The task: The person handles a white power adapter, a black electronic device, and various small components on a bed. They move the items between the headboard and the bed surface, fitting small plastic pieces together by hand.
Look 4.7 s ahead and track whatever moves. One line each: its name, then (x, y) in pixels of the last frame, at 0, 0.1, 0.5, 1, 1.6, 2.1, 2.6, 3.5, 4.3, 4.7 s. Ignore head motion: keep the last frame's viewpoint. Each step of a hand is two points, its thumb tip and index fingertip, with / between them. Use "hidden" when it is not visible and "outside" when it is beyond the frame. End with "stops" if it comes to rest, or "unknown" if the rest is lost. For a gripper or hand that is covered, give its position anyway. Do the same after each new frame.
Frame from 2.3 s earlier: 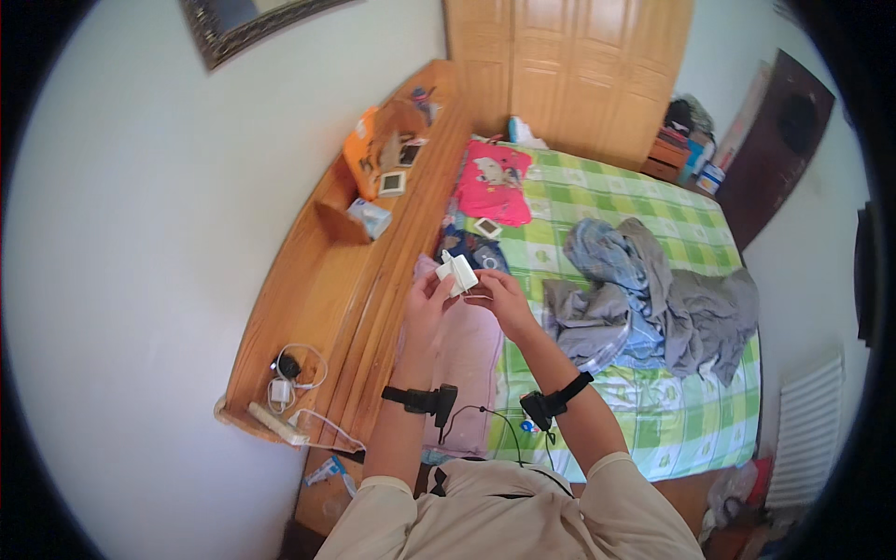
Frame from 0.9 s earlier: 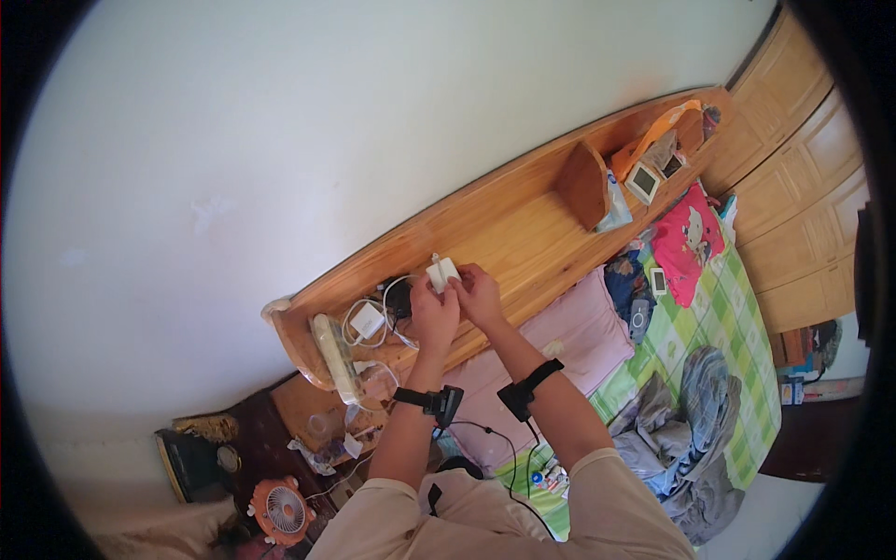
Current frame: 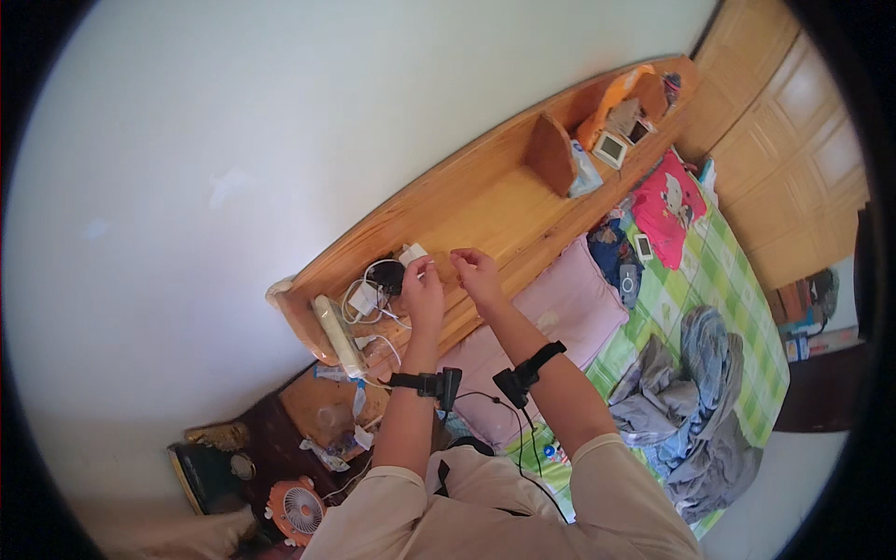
white oval earbud case: hidden hidden hidden hidden (582, 439) (582, 439) (575, 436) (568, 449) (567, 392) (540, 331)
left hand: (428, 261)/(429, 255) (445, 259)/(448, 254) (560, 286)/(566, 284) (637, 400)/(640, 396) (572, 441)/(571, 438) (542, 441)/(537, 430) (538, 445)/(535, 432) (553, 442)/(551, 432) (549, 376)/(548, 369) (518, 319)/(521, 308)
right hand: (451, 253)/(452, 252) (465, 252)/(464, 252) (576, 293)/(571, 288) (648, 412)/(645, 405) (588, 466)/(589, 462) (569, 451)/(577, 447) (564, 433)/(577, 428) (562, 447)/(562, 440) (570, 387)/(570, 371) (546, 328)/(542, 314)

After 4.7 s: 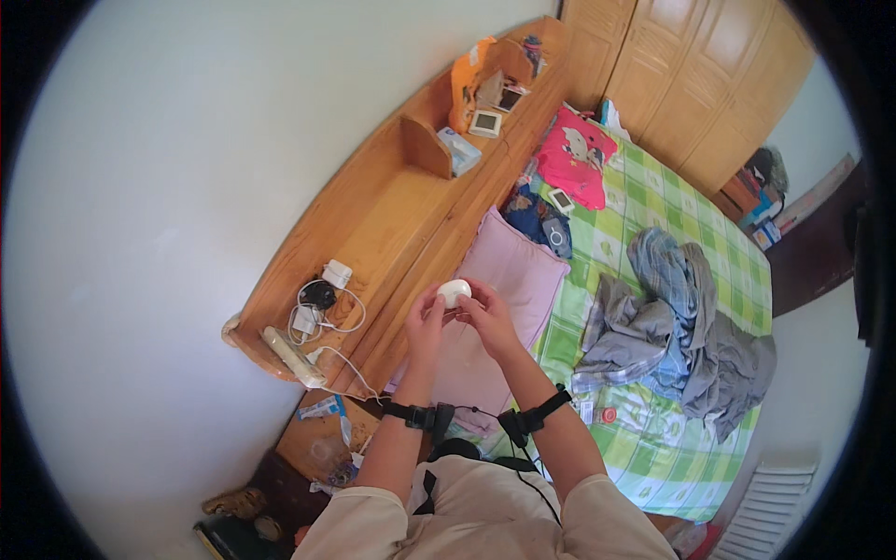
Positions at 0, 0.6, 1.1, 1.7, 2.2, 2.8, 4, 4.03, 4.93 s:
white oval earbud case: (454, 293) (383, 252) (358, 246) (351, 251) stops
small jar with blue lid: hidden (534, 404) (534, 404) (534, 404) (534, 404) hidden (516, 409) stops
left hand: (438, 293)/(440, 284) (376, 258)/(382, 256) (361, 262)/(346, 250) (359, 269)/(347, 255) (371, 255)/(360, 242) (541, 308)/(543, 299) (527, 409)/(518, 399) (527, 410)/(519, 399) (530, 411)/(526, 399)
right hand: (465, 292)/(460, 282) (385, 254)/(388, 246) (363, 247)/(366, 239) (357, 259)/(360, 245) (383, 244)/(388, 234) (558, 307)/(559, 304) (560, 420)/(562, 420) (559, 420)/(563, 420) (547, 408)/(554, 402)

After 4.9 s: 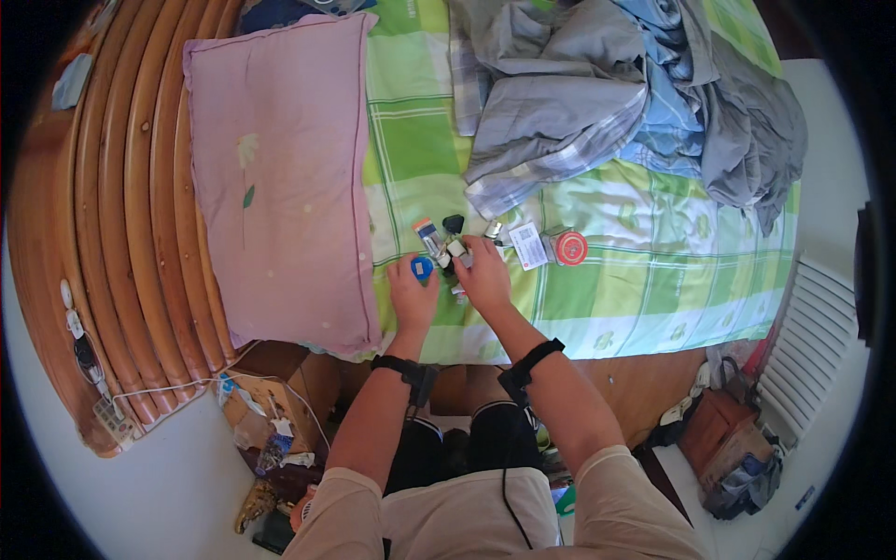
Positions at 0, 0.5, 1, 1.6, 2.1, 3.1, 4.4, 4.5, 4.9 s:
small jar with blue lid: (421, 267) (419, 272) (276, 292) (78, 338) (83, 318) (76, 319) stops
small white plug charger: (458, 251) (464, 257) (355, 249) (101, 273) (82, 277) (80, 288) (70, 291) stops
left hand: (433, 270)/(415, 254) (433, 271)/(411, 254) (310, 288)/(282, 270) (96, 314)/(88, 312) (102, 296)/(91, 305) (96, 295)/(84, 308) (84, 237)/(92, 225) (87, 225)/(99, 207) (298, 233)/(313, 206)
right hand: (456, 256)/(466, 238) (458, 262)/(470, 249) (347, 261)/(357, 238) (100, 280)/(101, 256) (89, 271)/(79, 266) (87, 265)/(75, 262) (84, 223)/(87, 189) (95, 212)/(101, 173) (371, 233)/(390, 188)

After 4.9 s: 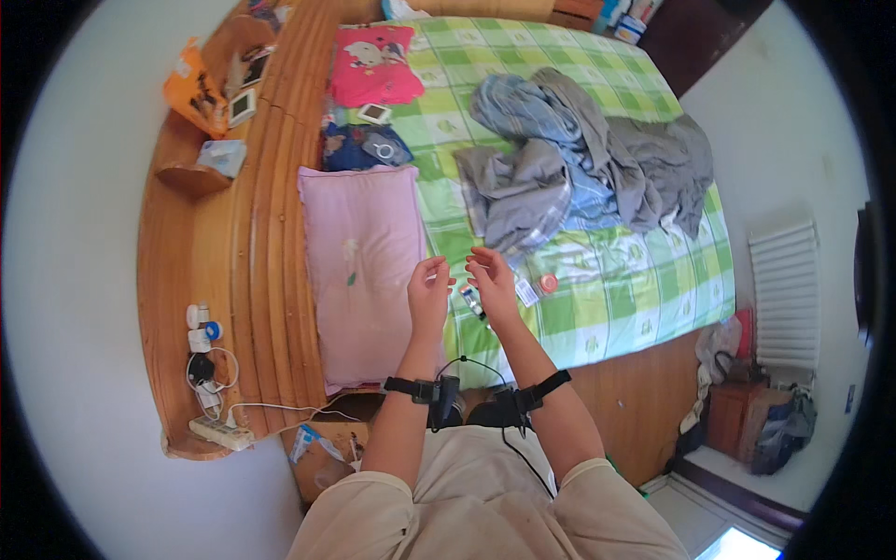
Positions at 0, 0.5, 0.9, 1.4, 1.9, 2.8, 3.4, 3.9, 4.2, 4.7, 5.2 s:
blue, white and orange ointment tube: (470, 297) (470, 297) (470, 297) (467, 296) (464, 301) (473, 331) (474, 334) (363, 325) (290, 327) (219, 305) (197, 291)
pale white ointment tube: hidden (494, 322) (494, 322) (494, 322) (494, 321) (494, 328) (488, 319) (403, 305) (315, 303) (226, 289) (209, 280)
left hand: (444, 261)/(442, 255) (471, 313)/(465, 311) (462, 321)/(457, 324) (468, 319)/(461, 324) (455, 323)/(447, 325) (465, 334)/(457, 327) (468, 327)/(459, 320) (368, 317)/(357, 308) (303, 320)/(290, 313) (240, 303)/(227, 302) (219, 292)/(208, 286)
right hand: (469, 261)/(470, 247) (513, 308)/(512, 302) (499, 319)/(498, 315) (500, 318)/(499, 313) (505, 316)/(504, 312) (497, 326)/(496, 330) (496, 326)/(495, 323) (413, 292)/(408, 281) (320, 283)/(319, 262) (233, 280)/(228, 274) (216, 273)/(213, 270)

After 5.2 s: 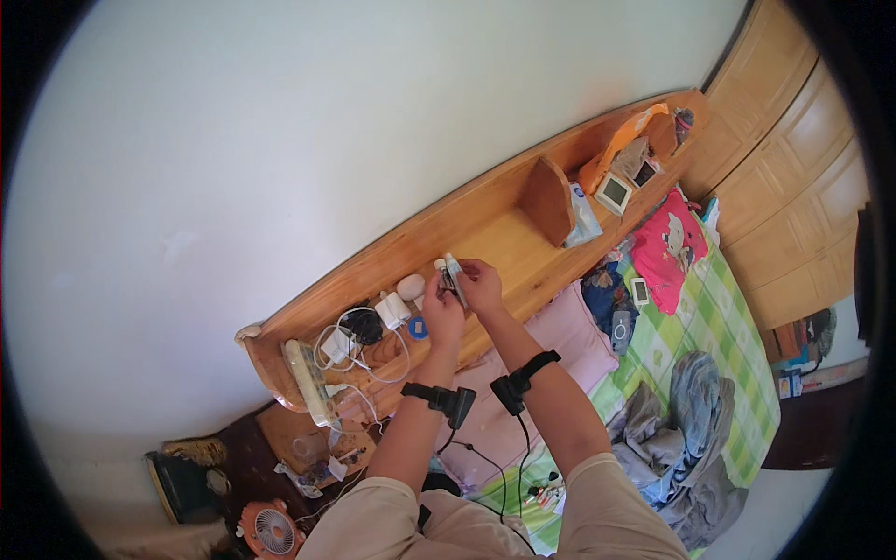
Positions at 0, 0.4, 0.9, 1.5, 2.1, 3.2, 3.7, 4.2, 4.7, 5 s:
left hand: (445, 289)/(441, 269) (450, 292)/(441, 274) (444, 289)/(440, 274) (454, 295)/(448, 278) (556, 355)/(563, 351) (553, 488)/(552, 480) (510, 489)/(503, 476) (517, 490)/(513, 479) (511, 496)/(508, 490) (525, 496)/(522, 492)
right hand: (458, 270)/(456, 261) (455, 267)/(459, 259) (458, 273)/(465, 263) (455, 285)/(458, 274) (572, 357)/(571, 352) (563, 506)/(561, 502) (537, 496)/(541, 498) (530, 490)/(534, 496) (534, 499)/(533, 503) (537, 502)/(539, 500)

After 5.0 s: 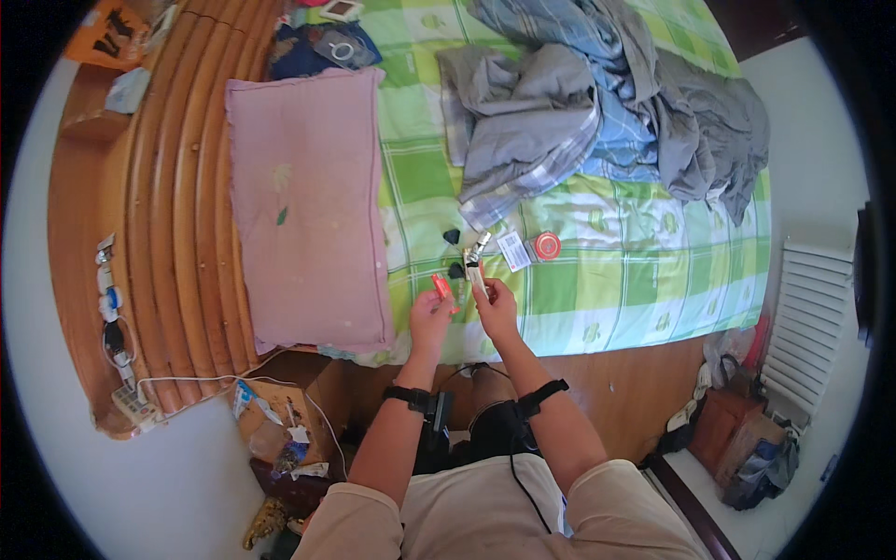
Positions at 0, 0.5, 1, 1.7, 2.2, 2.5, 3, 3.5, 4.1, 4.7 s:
red lighter: (441, 287) (317, 266) (139, 261) (102, 231) (111, 228) stops
white lighter with black end: (476, 277) (344, 251) (167, 240) (115, 213) (111, 211) (111, 215) (113, 223) (113, 223) (116, 222) (107, 225)
left hand: (448, 292)/(444, 290) (347, 262)/(339, 263) (169, 238)/(179, 238) (116, 221)/(122, 224) (128, 222)/(123, 226) (132, 235)/(125, 233) (132, 231)/(123, 228) (133, 233)/(123, 229) (131, 230)/(123, 229) (121, 220)/(112, 220)
right hand: (474, 283)/(480, 278) (353, 260)/(350, 256) (179, 261)/(182, 243) (123, 220)/(126, 211) (122, 220)/(123, 212) (124, 222)/(122, 217) (125, 213)/(126, 205) (126, 219)/(128, 209) (133, 212)/(130, 206) (125, 200)/(124, 195)

